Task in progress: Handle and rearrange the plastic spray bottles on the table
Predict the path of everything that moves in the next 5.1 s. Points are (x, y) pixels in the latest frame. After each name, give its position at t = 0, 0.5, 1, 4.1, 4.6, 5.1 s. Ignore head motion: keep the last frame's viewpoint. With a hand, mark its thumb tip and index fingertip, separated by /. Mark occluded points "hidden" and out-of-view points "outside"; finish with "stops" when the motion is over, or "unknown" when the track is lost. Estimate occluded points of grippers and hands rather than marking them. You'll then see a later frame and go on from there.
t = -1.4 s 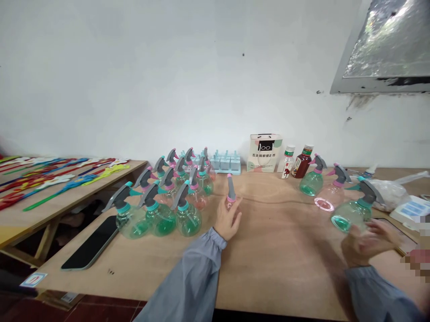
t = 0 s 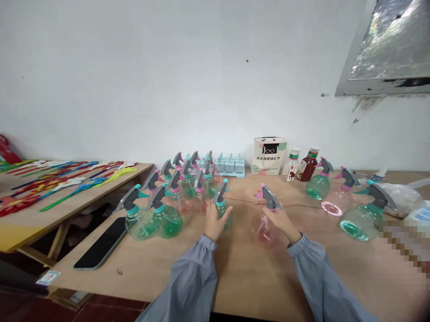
pink spray bottle with pink trigger: (266, 222) (260, 226) (259, 226) (397, 250) stops
green spray bottle with teal trigger: (222, 210) (224, 207) (226, 208) (230, 207) (250, 222) hidden
pink spray bottle with pink trigger: (200, 197) (200, 197) (200, 197) (200, 197) (201, 195) (211, 199)
left hand: (229, 206)/(222, 198) (230, 206)/(222, 197) (231, 207)/(224, 197) (237, 212)/(230, 197) (204, 203)/(196, 191) (220, 203)/(209, 194)

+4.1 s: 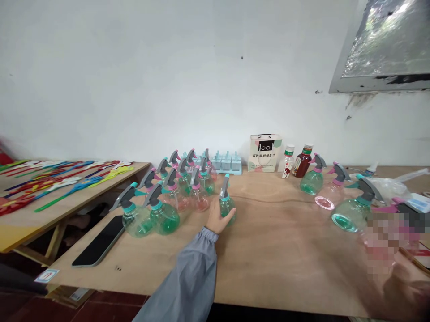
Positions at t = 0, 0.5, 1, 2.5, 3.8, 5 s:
green spray bottle with teal trigger: (226, 204) (243, 217) hidden (254, 228) (283, 205) (294, 179)
pink spray bottle with pink trigger: (198, 195) (197, 193) (208, 196) (226, 204) (226, 204) (229, 206)
left hand: (232, 208)/(226, 194) (200, 200)/(192, 189) (217, 200)/(205, 191) (232, 210)/(223, 200) (232, 211)/(224, 201) (234, 213)/(227, 202)

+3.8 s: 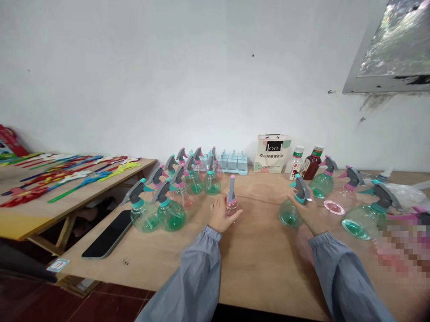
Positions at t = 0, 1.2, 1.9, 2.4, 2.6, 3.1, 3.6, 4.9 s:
green spray bottle with teal trigger: (293, 207) (304, 181) stops
pink spray bottle with pink trigger: (232, 204) (234, 206) (258, 221) (262, 231) (259, 237) (258, 239) (259, 234) (307, 213)
green spray bottle with teal trigger: (212, 181) (212, 181) (212, 181) (216, 180) (222, 194) (225, 202) stops
left hand: (238, 210)/(230, 200) (241, 214)/(233, 202) (230, 196)/(221, 188) (223, 183)/(211, 175) (228, 196)/(216, 186) (230, 204)/(218, 193) stops
right hand: (289, 194)/(297, 186) (295, 183)/(317, 184) (251, 208)/(255, 192) (265, 202)/(257, 196) (261, 206)/(255, 201) (257, 210)/(256, 212) (262, 205)/(259, 205) (306, 192)/(308, 191)

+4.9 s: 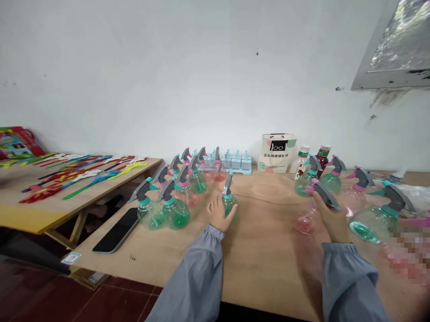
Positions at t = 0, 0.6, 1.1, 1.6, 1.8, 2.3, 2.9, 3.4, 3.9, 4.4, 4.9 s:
pink spray bottle with pink trigger: (312, 215) (321, 205) (327, 198) stops
green spray bottle with teal trigger: (229, 201) (228, 201) (229, 201) (230, 201) (244, 208) (262, 220) (265, 226) (262, 224) (257, 216) (252, 208) (254, 210)
pink spray bottle with pink trigger: (218, 168) (218, 168) (218, 168) (218, 168) (218, 168) (218, 166) (222, 181) (221, 194) (218, 183) (223, 185) (221, 187)
left hand: (233, 205)/(222, 194) (233, 205)/(222, 193) (233, 205)/(222, 194) (235, 207)/(224, 193) (245, 215)/(238, 197) (230, 177)/(226, 167) (227, 187)/(227, 179) (228, 209)/(229, 197) (225, 211)/(226, 195) stops

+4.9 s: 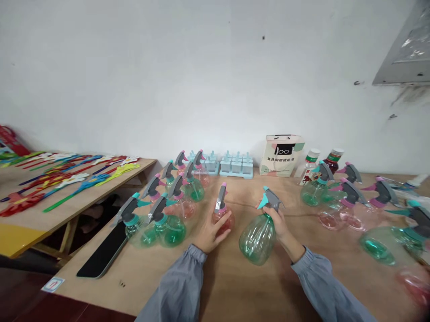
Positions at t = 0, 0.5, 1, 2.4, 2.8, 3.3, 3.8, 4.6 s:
green spray bottle with teal trigger: (259, 233) (331, 246) hidden (369, 249) stops
pink spray bottle with pink trigger: (221, 215) (220, 214) (220, 215) (270, 249) (270, 248) (267, 260) (266, 261) (264, 262)
green spray bottle with teal trigger: (169, 226) (169, 226) (169, 226) (170, 227) (222, 223) (229, 217) stops
left hand: (225, 229)/(229, 212) (224, 229)/(227, 213) (225, 229)/(228, 212) (174, 219)/(151, 215) (225, 219)/(221, 215) (232, 222)/(217, 206) (235, 222)/(219, 202) (235, 224)/(222, 204)
right hand: (262, 206)/(260, 206) (329, 229)/(331, 224) unknown

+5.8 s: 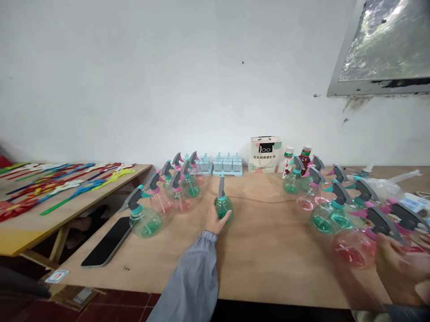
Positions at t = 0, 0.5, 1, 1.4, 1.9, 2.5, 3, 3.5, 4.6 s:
green spray bottle with teal trigger: (223, 206) (244, 219) (242, 220) (249, 223) (252, 230) (252, 231) (249, 228) (251, 225) (269, 207)
pink spray bottle with pink trigger: (181, 197) (181, 197) (179, 196) (202, 203) stops
left hand: (229, 211)/(217, 197) (231, 218)/(224, 205) (190, 193)/(175, 190) (211, 204)/(198, 199) (213, 205)/(201, 199) stops

